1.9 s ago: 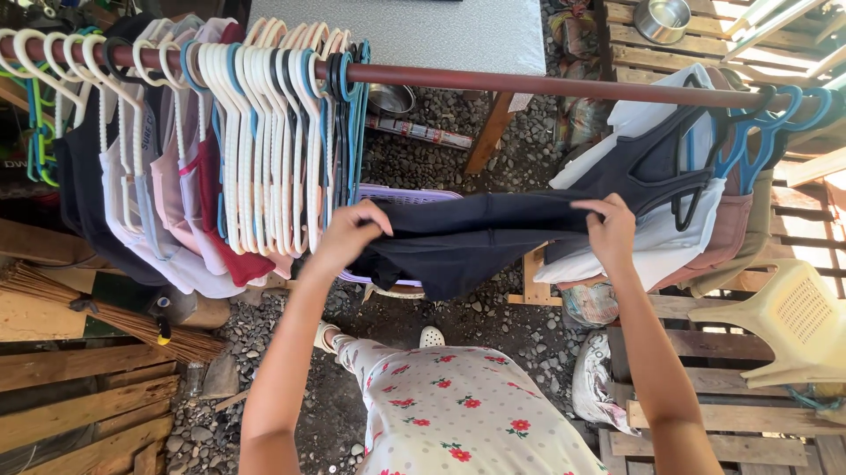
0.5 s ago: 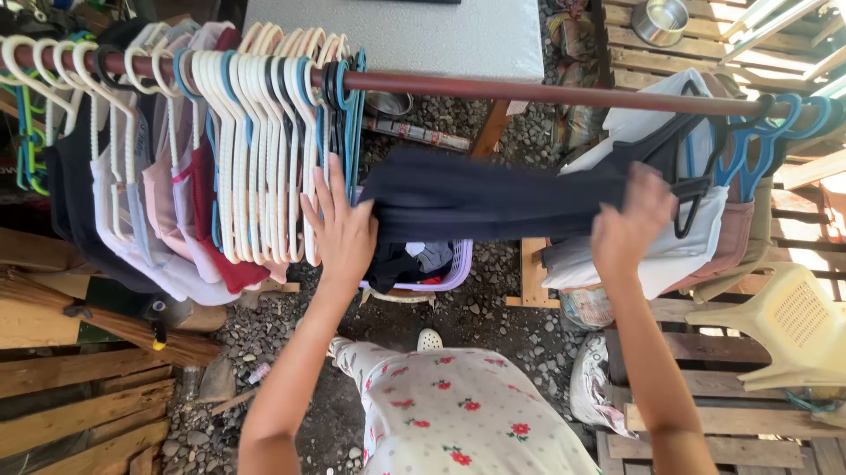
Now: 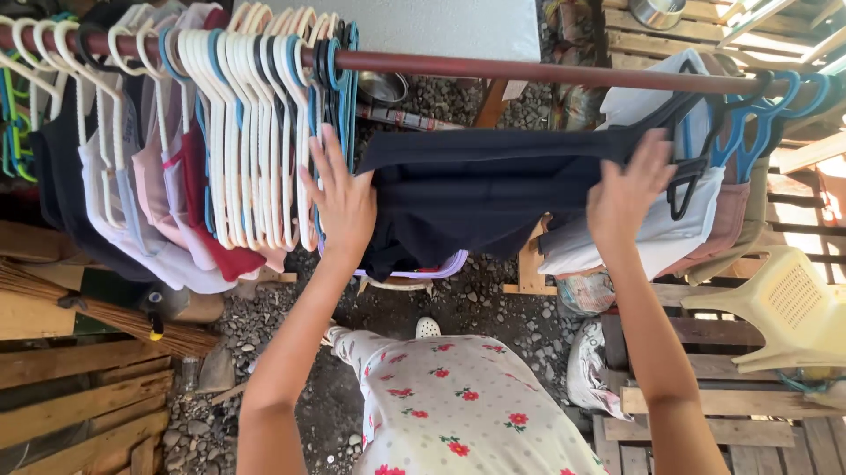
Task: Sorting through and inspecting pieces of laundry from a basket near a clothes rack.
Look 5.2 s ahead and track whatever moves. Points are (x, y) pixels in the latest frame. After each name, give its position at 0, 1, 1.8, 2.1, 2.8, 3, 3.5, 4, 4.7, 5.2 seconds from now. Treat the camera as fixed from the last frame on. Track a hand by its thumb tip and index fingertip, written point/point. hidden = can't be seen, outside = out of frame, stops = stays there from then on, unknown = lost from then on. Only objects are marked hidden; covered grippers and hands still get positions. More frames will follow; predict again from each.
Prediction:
dark navy garment: (478, 195) (473, 182) (468, 188) (462, 183) (463, 201) (472, 188) (466, 177) (466, 186) (462, 187) (466, 194)
left hand: (369, 180)/(363, 177) (355, 204)/(362, 181) (350, 202)/(357, 182) (345, 203)/(353, 172) (353, 208)/(359, 189) (353, 200)/(355, 169) (357, 184)/(356, 172) (351, 199)/(355, 182) (339, 200)/(341, 182) (350, 201)/(350, 190)
right hand: (603, 186)/(608, 165) (591, 194)/(585, 167) (585, 186)/(582, 159) (582, 197)/(572, 168) (576, 213)/(567, 182) (605, 189)/(605, 180) (580, 178)/(579, 170) (585, 199)/(586, 171) (586, 195)/(579, 177) (586, 195)/(584, 181)

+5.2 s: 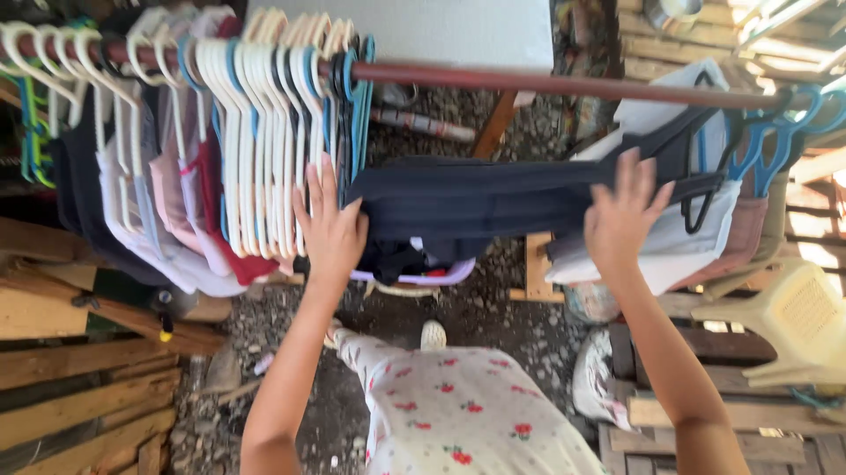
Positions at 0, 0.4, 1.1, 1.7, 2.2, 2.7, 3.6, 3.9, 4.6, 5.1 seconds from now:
dark navy garment: (473, 202) (469, 200) (470, 205) (461, 214) (466, 216) (473, 211) (416, 246) (423, 210) (467, 279) (474, 259)
left hand: (357, 208)/(357, 196) (351, 212)/(356, 185) (353, 200)/(353, 193) (347, 229)/(359, 201) (356, 231)/(360, 195) (359, 226)/(366, 204) (411, 186)/(404, 132) (382, 161)/(392, 126) (472, 230)/(476, 214) (471, 237)/(476, 232)
right hand: (596, 205)/(594, 192) (587, 208)/(585, 181) (599, 192)/(598, 178) (574, 229)/(563, 197) (584, 222)/(573, 193) (589, 217)/(585, 190) (441, 297)/(431, 289) (447, 275)/(446, 259) (482, 216)/(493, 246) (488, 224)/(492, 249)

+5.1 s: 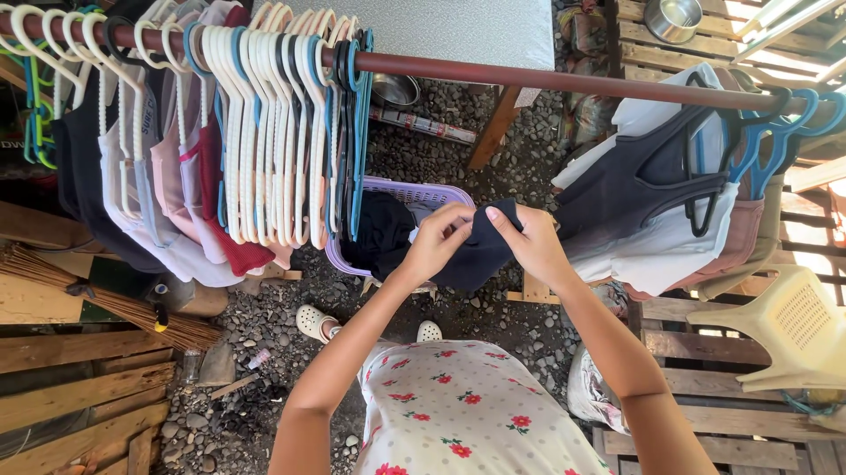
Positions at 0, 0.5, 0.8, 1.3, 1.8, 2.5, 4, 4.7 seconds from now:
dark navy garment: (478, 245) (476, 255) (471, 251) (482, 246) (497, 246) (512, 217) (492, 235) (502, 213)
left hand: (475, 225)/(481, 220) (473, 224)/(477, 219) (461, 215)/(467, 209) (463, 236)/(469, 220) (449, 236)/(455, 259) (436, 217)/(443, 218) (387, 179)/(395, 192) (388, 180)/(394, 189)
right hand: (493, 211)/(496, 236) (494, 207)/(510, 242) (498, 215)/(501, 236) (505, 210)/(514, 230) (528, 190)/(531, 216) (611, 166)/(602, 186) (594, 189)/(609, 192) (629, 197)/(634, 190)

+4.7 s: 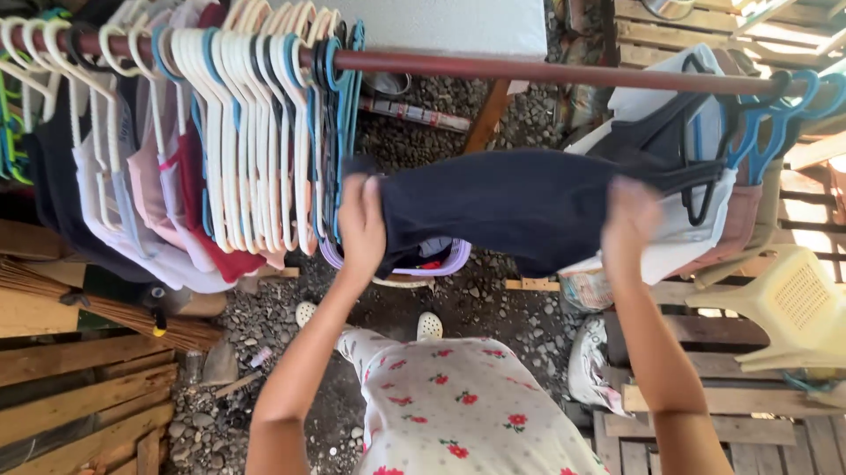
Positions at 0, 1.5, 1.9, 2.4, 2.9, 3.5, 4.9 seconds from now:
dark navy garment: (492, 208) (480, 219) (455, 224) (465, 253) (471, 244) (437, 260) (457, 225)
left hand: (373, 180)/(380, 188) (469, 224)/(472, 197) (472, 211)/(480, 215) (470, 211)/(466, 226) (478, 231)/(473, 200) (456, 197)/(467, 205) (457, 180)/(468, 171)
right hand: (621, 186)/(626, 179) (488, 204)/(483, 191) (494, 206)/(487, 188) (494, 210)/(486, 218) (479, 204)/(474, 215) (474, 219)/(469, 216) (470, 205)/(465, 205)

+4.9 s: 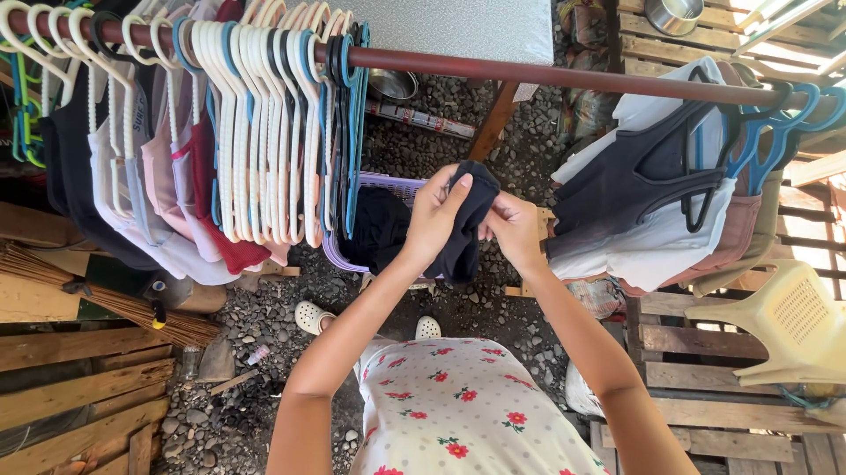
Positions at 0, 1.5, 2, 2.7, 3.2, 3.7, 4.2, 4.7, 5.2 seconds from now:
dark navy garment: (465, 224) (473, 226) (468, 230) (472, 229) (470, 227) (443, 215) (477, 205) (470, 204) (448, 202)
left hand: (468, 179)/(479, 170) (480, 184)/(493, 178) (478, 185)/(490, 178) (478, 177)/(488, 167) (476, 180)/(486, 170) (408, 148)/(407, 143) (493, 227)/(466, 203) (437, 218)/(443, 200) (446, 202)/(441, 194)
right hand: (478, 205)/(473, 205) (481, 211)/(475, 212) (478, 215)/(476, 228) (478, 216)/(482, 228) (477, 208)/(477, 209) (496, 205)/(490, 204) (502, 187)/(500, 185) (506, 174)/(504, 171) (468, 171)/(466, 166)

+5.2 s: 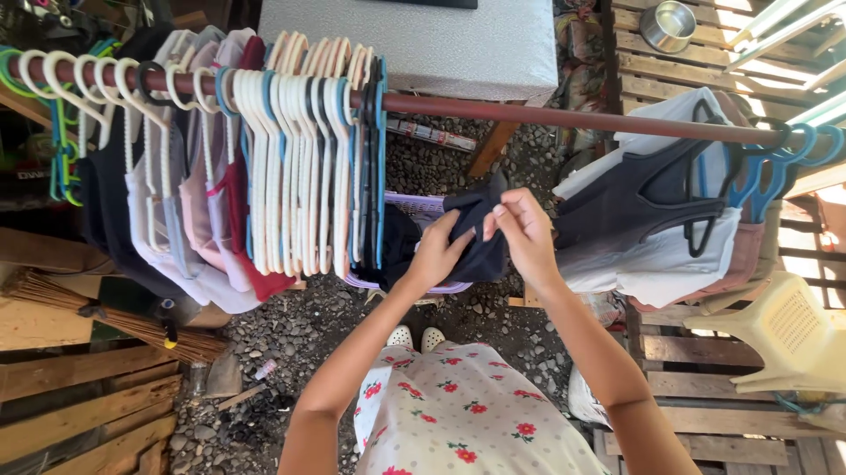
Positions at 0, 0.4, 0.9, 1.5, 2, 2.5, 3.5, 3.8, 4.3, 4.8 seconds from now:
dark navy garment: (476, 235) (451, 237) (454, 239) (471, 242) (486, 243) (485, 252) (483, 261) (469, 263) (436, 236) (460, 263)
left hand: (471, 233)/(466, 225) (450, 212)/(454, 215) (440, 194)/(454, 193) (476, 218)/(479, 205) (435, 202)/(435, 208) (467, 248)/(466, 246) (476, 258)/(463, 258) (465, 223)/(463, 237) (475, 226)/(475, 232) (431, 212)/(438, 208)
right hand: (499, 208)/(497, 204) (470, 242)/(480, 229) (494, 240)/(486, 227) (493, 226)/(494, 218) (542, 206)/(538, 203) (524, 212)/(514, 206) (505, 218)/(499, 225) (495, 227)/(496, 206) (471, 250)/(468, 235) (500, 222)/(494, 226)

